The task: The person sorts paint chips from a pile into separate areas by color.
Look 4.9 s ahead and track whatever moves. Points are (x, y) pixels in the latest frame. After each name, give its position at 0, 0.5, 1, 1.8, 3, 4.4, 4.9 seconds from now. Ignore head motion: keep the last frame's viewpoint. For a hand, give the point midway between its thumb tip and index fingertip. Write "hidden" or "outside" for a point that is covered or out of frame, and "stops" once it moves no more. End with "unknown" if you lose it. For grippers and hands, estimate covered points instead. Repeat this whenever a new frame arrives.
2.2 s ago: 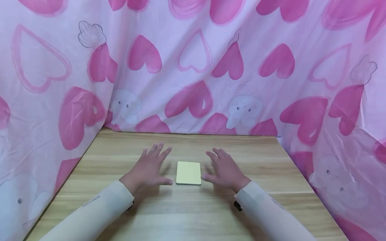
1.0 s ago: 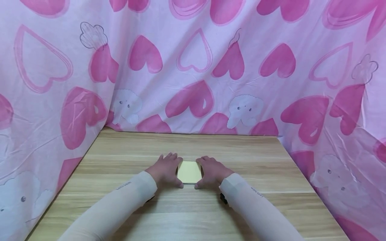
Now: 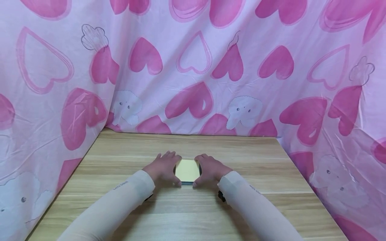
pale yellow square paint chip: (188, 170) (184, 169) (178, 167) (164, 167) (149, 170) (145, 173) (146, 172)
right hand: (194, 174) (191, 172) (185, 170) (173, 169) (161, 173) (160, 176) (163, 173)

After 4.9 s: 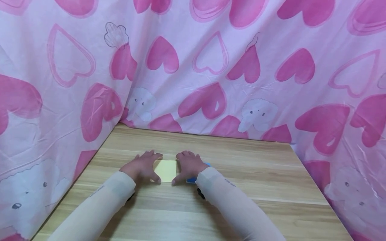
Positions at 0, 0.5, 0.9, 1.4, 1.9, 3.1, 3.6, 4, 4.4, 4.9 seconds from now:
blue square paint chip: (198, 174) (198, 174) (198, 174) (198, 174) (198, 174) (201, 173) (201, 173) (202, 172) (206, 171) (210, 171)
right hand: (174, 171) (180, 170) (188, 169) (197, 170) (202, 172) (203, 175) (203, 175) (204, 174) (208, 173) (213, 174)

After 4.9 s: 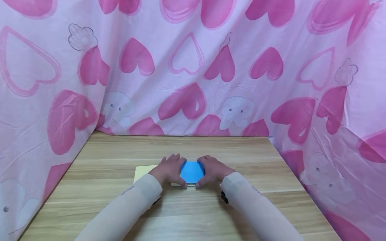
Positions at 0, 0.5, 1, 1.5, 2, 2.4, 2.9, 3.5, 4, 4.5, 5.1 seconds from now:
blue square paint chip: (192, 172) (199, 172) (206, 173) (211, 173) (216, 173) (219, 174) stops
left hand: (187, 174) (194, 174) (200, 175) (205, 175) (209, 176) (212, 177) (212, 177) (204, 174) (194, 174) (189, 174) (184, 176)
right hand: (196, 174) (203, 175) (209, 175) (214, 177) (218, 177) (220, 177) (221, 177) (215, 176) (208, 176) (201, 175) (191, 176)

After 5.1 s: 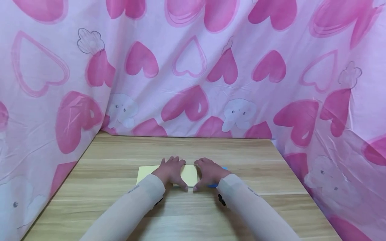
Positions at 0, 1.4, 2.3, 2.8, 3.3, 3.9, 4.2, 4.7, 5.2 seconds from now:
pale yellow square paint chip: (188, 175) (186, 176) (184, 171) (178, 170) (173, 170) (162, 169) (156, 171) (146, 173) (142, 173)
left hand: (187, 177) (186, 177) (183, 172) (177, 171) unknown
right hand: (194, 177) (192, 179) (189, 174) (183, 173) (177, 173) (168, 172) (163, 174) (156, 176) (154, 178)

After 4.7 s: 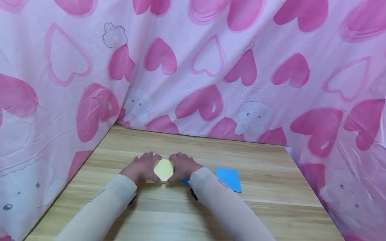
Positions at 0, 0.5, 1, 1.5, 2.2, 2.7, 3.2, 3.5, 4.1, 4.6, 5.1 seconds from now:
blue square paint chip: (192, 177) (192, 177) (192, 177) (192, 177) (192, 177) (197, 174) (197, 174) (197, 174) (203, 173) (210, 174) (217, 176)
left hand: (161, 173) (158, 173) (160, 173) (171, 172) (187, 175) (189, 176) (189, 176) (190, 175) (195, 174) (202, 176) (210, 177)
right hand: (167, 173) (165, 175) (168, 173) (185, 173) (199, 175) (199, 177) (199, 176) (199, 176) (205, 176) (212, 177) (219, 178)

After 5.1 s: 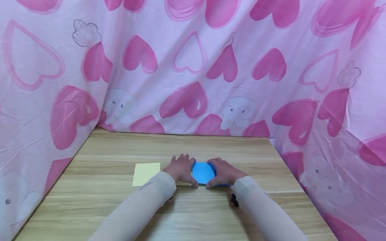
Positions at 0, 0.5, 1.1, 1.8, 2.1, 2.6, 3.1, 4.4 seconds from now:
blue square paint chip: (203, 173) (212, 172) (217, 173) (215, 173) (213, 175) stops
pale yellow square paint chip: (183, 182) (183, 182) (183, 182) (183, 182) (183, 182) (183, 182) (183, 182) (175, 175)
right hand: (207, 174) (215, 175) (220, 176) (218, 175) (213, 173) (201, 172) (191, 171) (188, 176)

